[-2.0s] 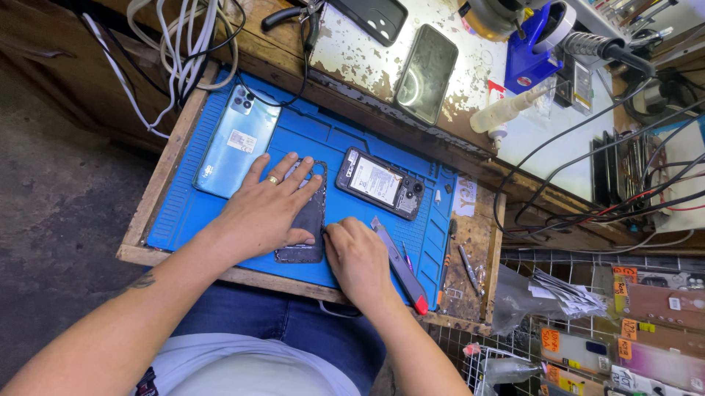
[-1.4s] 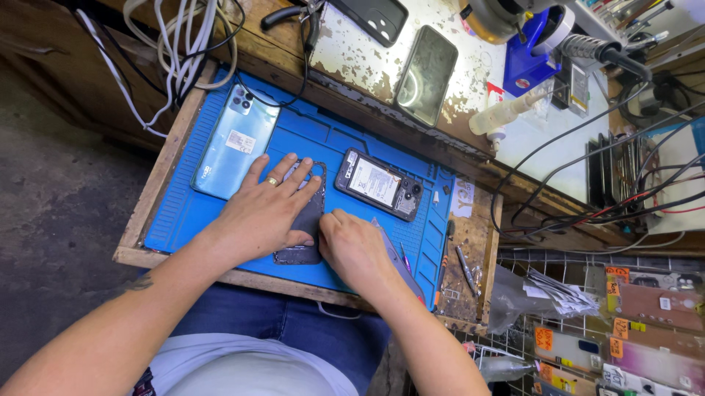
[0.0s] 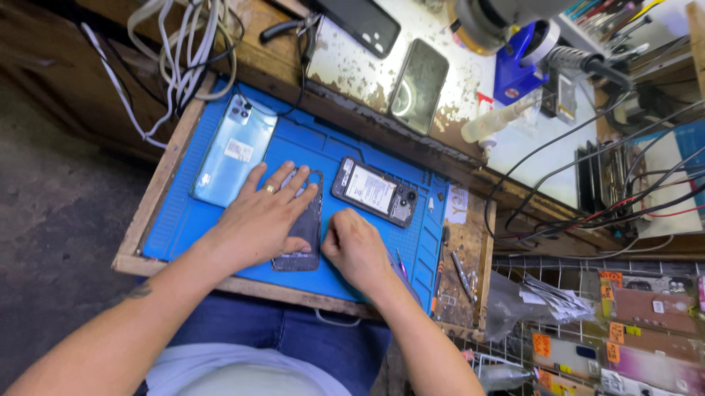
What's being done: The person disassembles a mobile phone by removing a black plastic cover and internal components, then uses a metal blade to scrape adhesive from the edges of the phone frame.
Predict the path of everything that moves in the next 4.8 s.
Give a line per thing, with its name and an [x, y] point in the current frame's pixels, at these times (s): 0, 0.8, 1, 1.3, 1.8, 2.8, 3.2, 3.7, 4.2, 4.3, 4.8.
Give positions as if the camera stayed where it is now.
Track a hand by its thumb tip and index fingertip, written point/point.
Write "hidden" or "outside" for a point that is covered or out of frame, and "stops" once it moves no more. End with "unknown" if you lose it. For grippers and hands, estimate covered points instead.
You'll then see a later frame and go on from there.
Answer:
left hand: [303, 249]/[315, 182] [302, 249]/[314, 183] [302, 250]/[315, 183] [304, 248]/[315, 182] [301, 248]/[314, 183] [302, 248]/[314, 182] [300, 248]/[313, 183] [302, 249]/[315, 183] [303, 250]/[313, 183] [303, 250]/[312, 183] [296, 246]/[307, 161]
right hand: [329, 233]/[336, 229] [319, 246]/[324, 241] [323, 242]/[330, 240] [337, 225]/[343, 221] [321, 244]/[327, 247] [345, 230]/[348, 226] [322, 246]/[324, 245] [336, 227]/[343, 225] [469, 265]/[460, 267] [499, 279]/[488, 280] [505, 339]/[504, 326]

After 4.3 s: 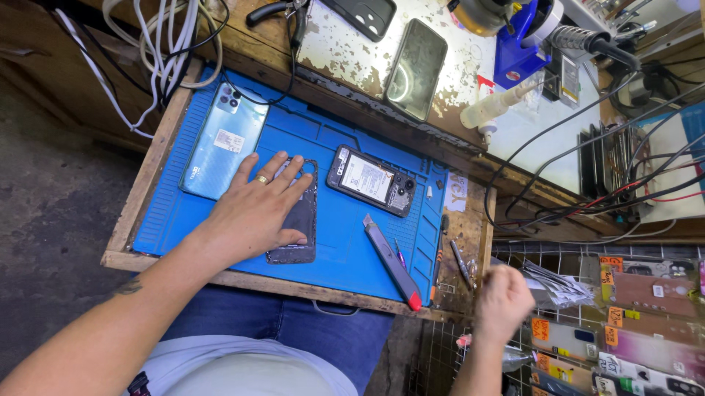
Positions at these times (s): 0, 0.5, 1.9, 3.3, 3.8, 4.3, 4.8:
black plastic phone back cover: [293, 211] [288, 208] [307, 239] [265, 247] [285, 229] [279, 231] [277, 267]
grey utility knife with red end: [392, 262] [392, 262] [392, 262] [392, 262] [387, 257] [391, 282] [369, 322]
left hand: [300, 241]/[308, 173] [293, 238]/[302, 150] [337, 197]/[336, 181] [305, 224]/[294, 210] [321, 243]/[329, 221] [309, 273]/[320, 239] [298, 315]/[314, 285]
right hand: [499, 267]/[487, 268] [505, 325]/[503, 312] [479, 298]/[483, 288] [325, 237]/[327, 236] [377, 260]/[383, 235] [383, 290]/[393, 258] [358, 318]/[359, 287]

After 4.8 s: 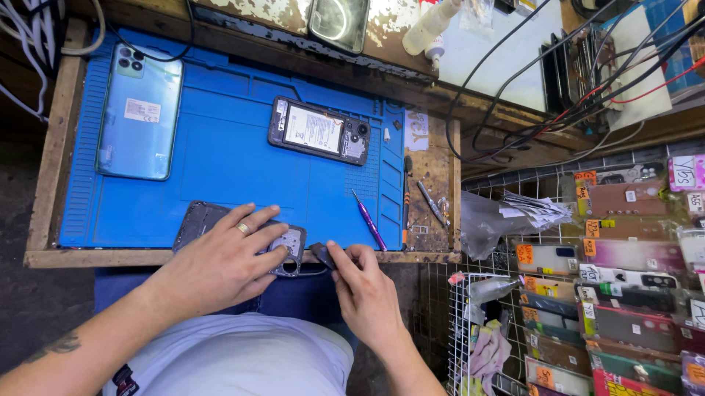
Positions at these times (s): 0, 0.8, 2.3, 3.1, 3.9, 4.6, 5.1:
black plastic phone back cover: [239, 239] [238, 249] [252, 228] stops
grey utility knife with red end: [344, 275] [346, 284] [328, 292] [330, 292] [329, 292] [329, 292] [319, 303]
left hand: [272, 282]/[283, 250] [265, 299]/[286, 267] [263, 284]/[296, 254] stops
right hand: [336, 274]/[331, 244] [332, 287]/[321, 253] [316, 294]/[319, 259] [317, 296]/[318, 261] [317, 295]/[316, 262] [319, 294]/[317, 259] [312, 305]/[309, 272]

